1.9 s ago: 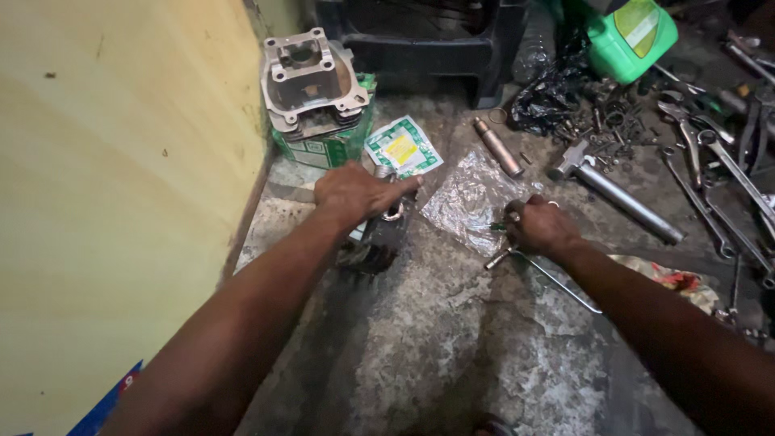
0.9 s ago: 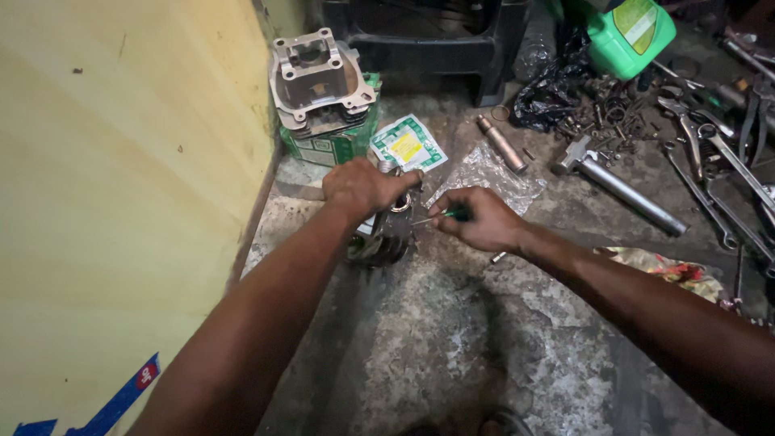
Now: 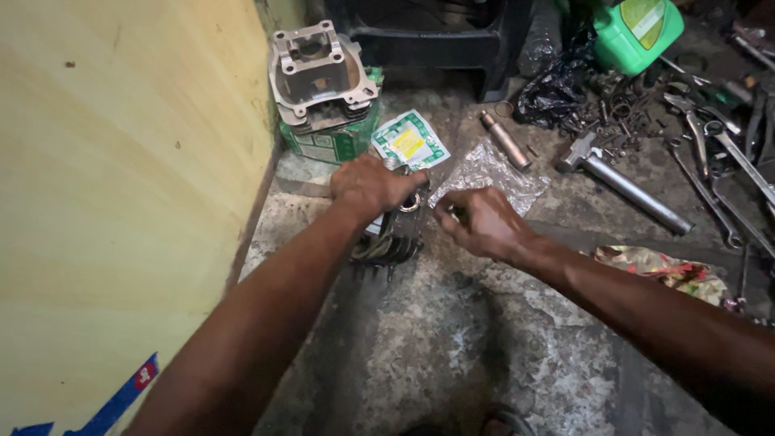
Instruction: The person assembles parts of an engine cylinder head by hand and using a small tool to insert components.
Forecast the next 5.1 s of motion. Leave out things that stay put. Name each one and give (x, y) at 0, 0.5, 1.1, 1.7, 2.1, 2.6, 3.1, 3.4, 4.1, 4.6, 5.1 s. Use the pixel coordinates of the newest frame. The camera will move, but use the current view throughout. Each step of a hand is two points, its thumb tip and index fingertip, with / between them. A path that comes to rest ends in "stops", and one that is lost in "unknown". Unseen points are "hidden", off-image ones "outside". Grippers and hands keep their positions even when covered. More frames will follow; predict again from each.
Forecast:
small green-handled screwdriver: (449, 210) (448, 215) (445, 208) (446, 198) (443, 208) (444, 205) (448, 189) (449, 191) (447, 205) stops
left hand: (431, 173)/(371, 185) (430, 174)/(371, 179) (429, 177)/(374, 189) (428, 178)/(373, 183) (426, 172)/(376, 197) (425, 171)/(371, 185) (424, 174)/(378, 203) (430, 173)/(378, 187) (428, 174)/(378, 187) (430, 174)/(378, 184) (428, 173)/(376, 195)
right hand: (447, 213)/(443, 210) (444, 221)/(440, 218) (441, 217)/(435, 211) (451, 202)/(444, 205) (442, 210)/(435, 207) (443, 204)/(440, 206) (445, 198)/(442, 193) (439, 200)/(440, 195) (444, 212)/(443, 208) (441, 215)/(438, 212) (440, 207)/(435, 208)

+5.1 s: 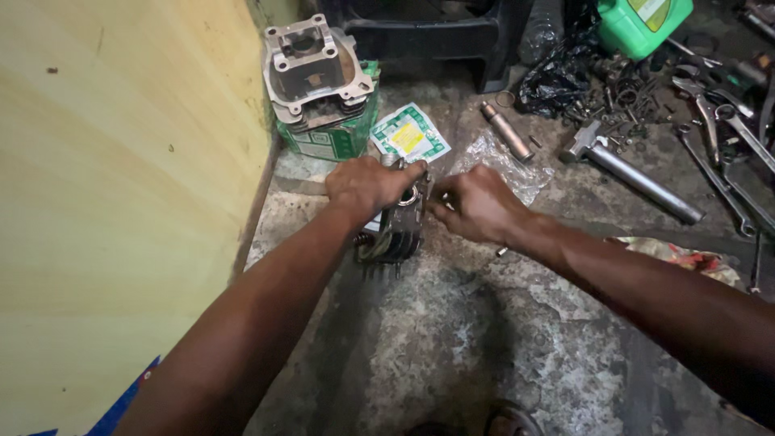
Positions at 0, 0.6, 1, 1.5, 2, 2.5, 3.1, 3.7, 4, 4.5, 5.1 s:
right hand: (435, 200)/(431, 201) (445, 202)/(438, 206) (447, 203)/(438, 206) (442, 210)/(437, 212) (447, 219)/(446, 219) (437, 213)/(438, 202) (441, 209)/(435, 208) (439, 213)/(438, 210) (434, 198)/(438, 197) (435, 190)/(430, 188) (439, 202)/(435, 202)

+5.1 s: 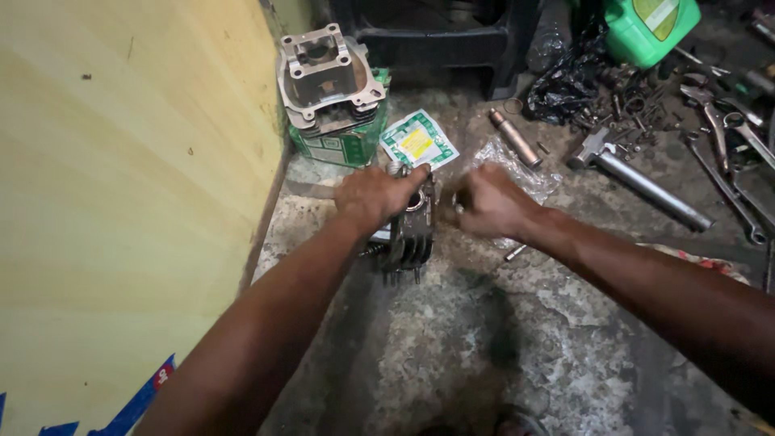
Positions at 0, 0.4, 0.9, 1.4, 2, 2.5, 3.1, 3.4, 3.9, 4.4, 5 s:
dark finned cylinder head: (402, 220) (402, 221) (411, 220) (409, 219) (422, 218) (420, 219) stops
small green-handled screwdriver: (457, 206) (454, 211) (458, 197) (457, 204) (472, 204) (472, 208) (467, 206) (467, 206) (465, 198) (467, 198) (463, 210)
left hand: (427, 169)/(379, 189) (429, 168)/(379, 191) (433, 169)/(374, 194) (422, 161)/(398, 169) (443, 165)/(416, 167) (443, 167)/(413, 170) (436, 167)/(411, 169) (437, 167)/(412, 172) stops
right hand: (449, 208)/(445, 209) (450, 221)/(446, 216) (450, 203)/(445, 201) (448, 211)/(449, 208) (467, 214)/(460, 208) (466, 215)/(461, 212) (458, 213)/(453, 211) (459, 213)/(454, 209) (462, 206)/(455, 205) (464, 208)/(457, 209) (457, 212)/(461, 213)

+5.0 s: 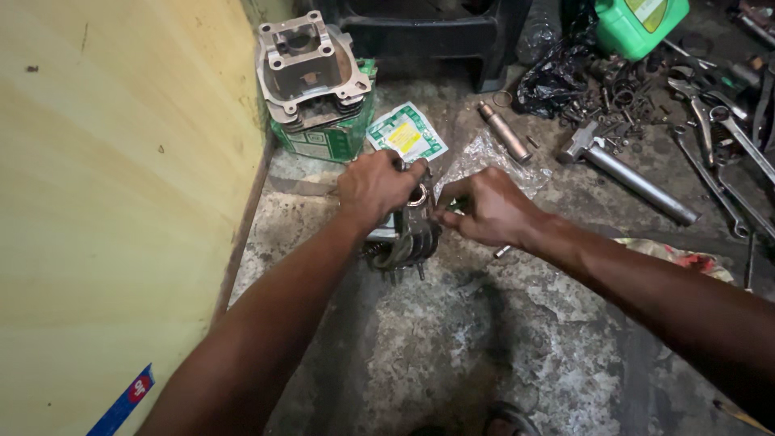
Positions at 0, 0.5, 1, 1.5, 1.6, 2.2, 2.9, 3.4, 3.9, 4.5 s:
small green-handled screwdriver: (452, 208) (450, 206) (454, 199) (452, 194) (451, 188) (453, 198) stops
right hand: (446, 211)/(450, 212) (439, 213)/(440, 210) (448, 204)/(443, 204) (450, 202)/(446, 204) (450, 192)/(442, 193) (443, 215)/(447, 211) (444, 208)/(438, 205) (436, 209)/(436, 200) (443, 207)/(444, 204) (446, 206)/(439, 204)

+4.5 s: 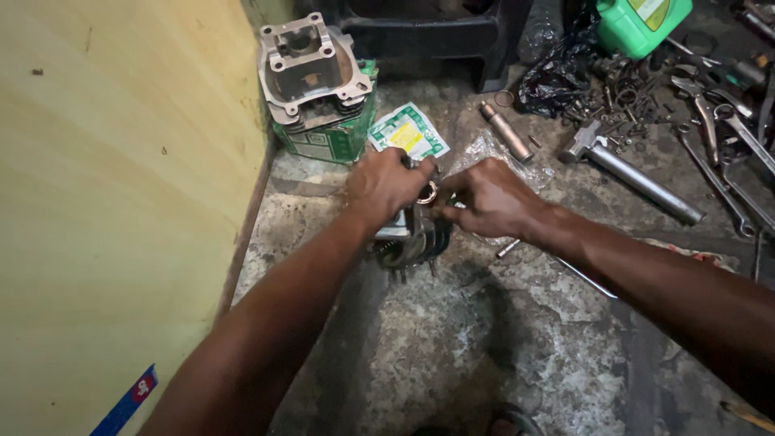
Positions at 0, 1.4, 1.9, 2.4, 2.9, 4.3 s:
small green-handled screwdriver: (453, 202) (450, 191) (450, 193) (449, 195) (449, 197) (473, 167)
right hand: (444, 206)/(437, 204) (447, 195)/(439, 195) (446, 190)/(436, 189) (442, 196)/(439, 191) (432, 202)/(435, 194) (461, 169)/(463, 167)

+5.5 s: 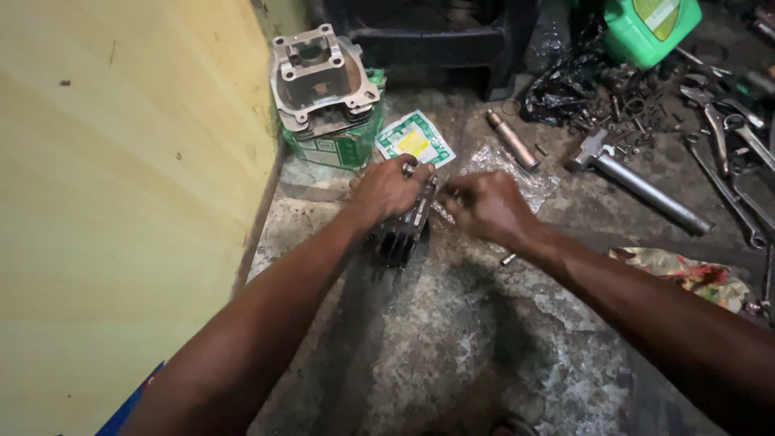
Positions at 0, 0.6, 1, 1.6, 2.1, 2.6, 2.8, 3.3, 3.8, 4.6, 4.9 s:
small green-handled screwdriver: (458, 197) (465, 202) (467, 199) (470, 192) (447, 192) (441, 190) (441, 190) (441, 190) (441, 189) (441, 211) (438, 207)
right hand: (446, 197)/(441, 194) (461, 197)/(453, 198) (464, 198)/(458, 205) (451, 201)/(454, 198) (442, 196)/(440, 195) (445, 202)/(455, 209) (450, 200)/(459, 209) (453, 201)/(452, 202) (449, 201)/(460, 209) (450, 216)/(458, 224) (450, 213)/(456, 227)

